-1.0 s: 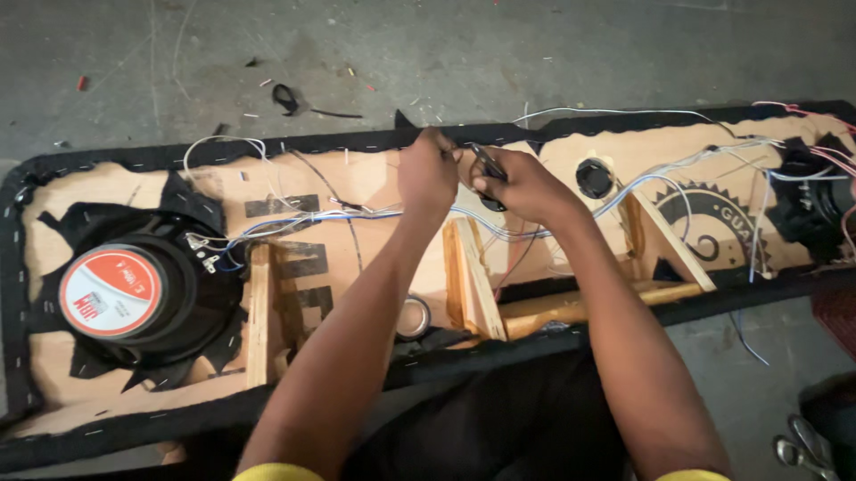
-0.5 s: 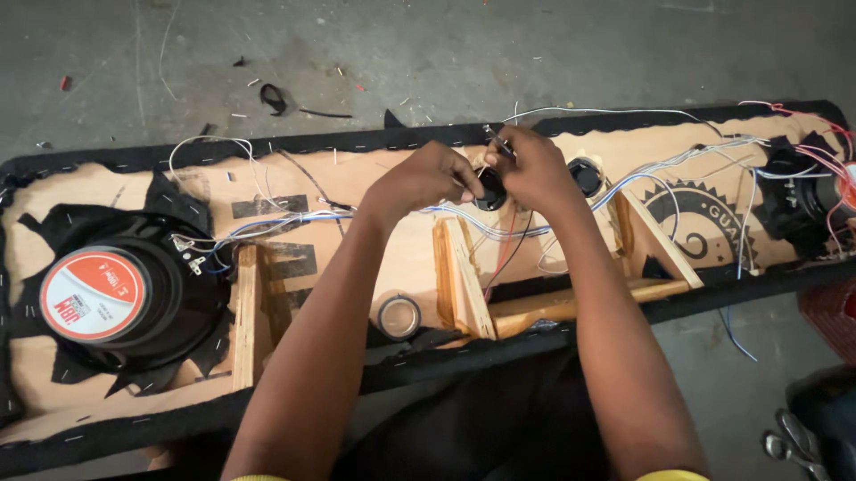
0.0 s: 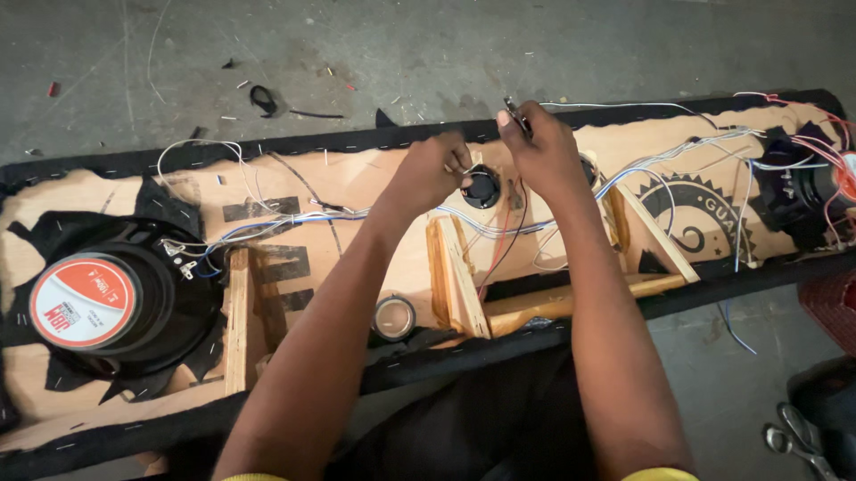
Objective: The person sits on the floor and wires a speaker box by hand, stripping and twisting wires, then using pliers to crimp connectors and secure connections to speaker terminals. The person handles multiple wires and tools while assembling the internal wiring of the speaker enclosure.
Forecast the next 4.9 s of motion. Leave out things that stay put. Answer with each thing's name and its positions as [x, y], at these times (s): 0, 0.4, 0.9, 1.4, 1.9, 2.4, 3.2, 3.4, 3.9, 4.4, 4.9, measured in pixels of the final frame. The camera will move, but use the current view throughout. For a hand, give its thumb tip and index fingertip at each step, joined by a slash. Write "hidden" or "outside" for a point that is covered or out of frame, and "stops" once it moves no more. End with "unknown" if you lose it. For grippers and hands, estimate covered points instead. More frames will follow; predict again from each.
blue-handled wire cutter: [518, 119] [520, 117] [513, 125] [508, 128] [505, 133] [474, 163] [476, 155] [483, 156] [505, 148] stops
short white tweeter wire: [472, 174] [479, 175] [475, 175] [458, 178] [461, 185] [449, 170] [447, 165] [453, 167] [459, 181] [465, 168] [469, 169]
left hand: [471, 179]/[467, 163] [482, 189]/[480, 171] [467, 175]/[466, 182] [451, 182]/[462, 182] [450, 176]/[464, 179] [440, 155]/[456, 164] [450, 156]/[461, 167] [448, 159]/[450, 168] [459, 179]/[447, 162] [456, 177]/[461, 160] [462, 183]/[469, 163]
right hand: [501, 117]/[518, 130] [503, 114]/[517, 127] [496, 122]/[514, 135] [490, 125]/[507, 132] [486, 132]/[507, 139] [464, 178]/[469, 154] [461, 164]/[468, 149] [471, 166]/[477, 156] [497, 158]/[506, 148] [497, 154]/[508, 145] [498, 150]/[509, 141]

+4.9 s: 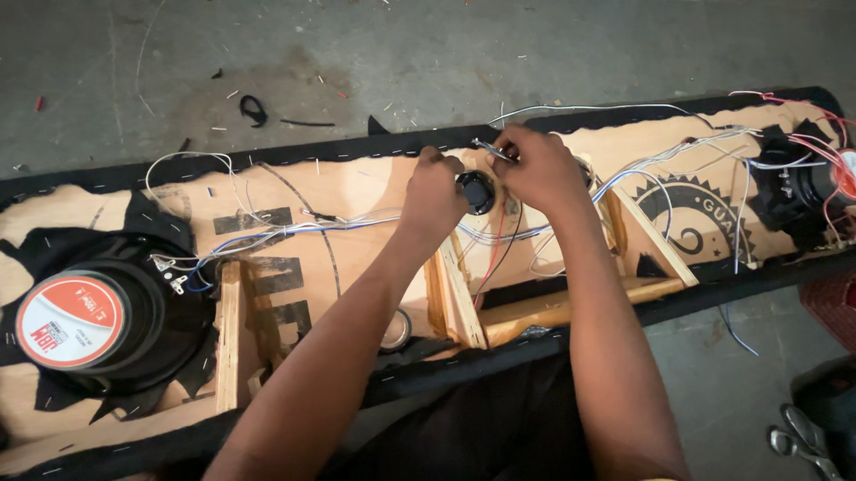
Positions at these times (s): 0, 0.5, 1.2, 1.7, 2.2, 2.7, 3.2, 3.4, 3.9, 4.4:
blue-handled wire cutter: [496, 151] [493, 150] [491, 154] [509, 141] [599, 111] [621, 176] [680, 332] [766, 427] outside [694, 416]
red and black wire pair: [503, 243] [503, 243] [503, 243] [503, 243] [517, 205] [520, 212] hidden hidden hidden hidden
left hand: [454, 193]/[461, 171] [457, 206]/[462, 185] [456, 199]/[462, 186] [456, 193]/[463, 166] [523, 250]/[506, 208] [524, 216]/[534, 210] outside outside [608, 430]/[614, 406] [649, 413]/[638, 388]
right hand: [489, 159]/[500, 149] [485, 161]/[498, 150] [482, 163]/[494, 153] [499, 149]/[519, 137] [580, 113]/[598, 111] [667, 138]/[672, 119] [720, 331]/[709, 289] [822, 423]/[841, 396] outside [794, 414]/[775, 385]

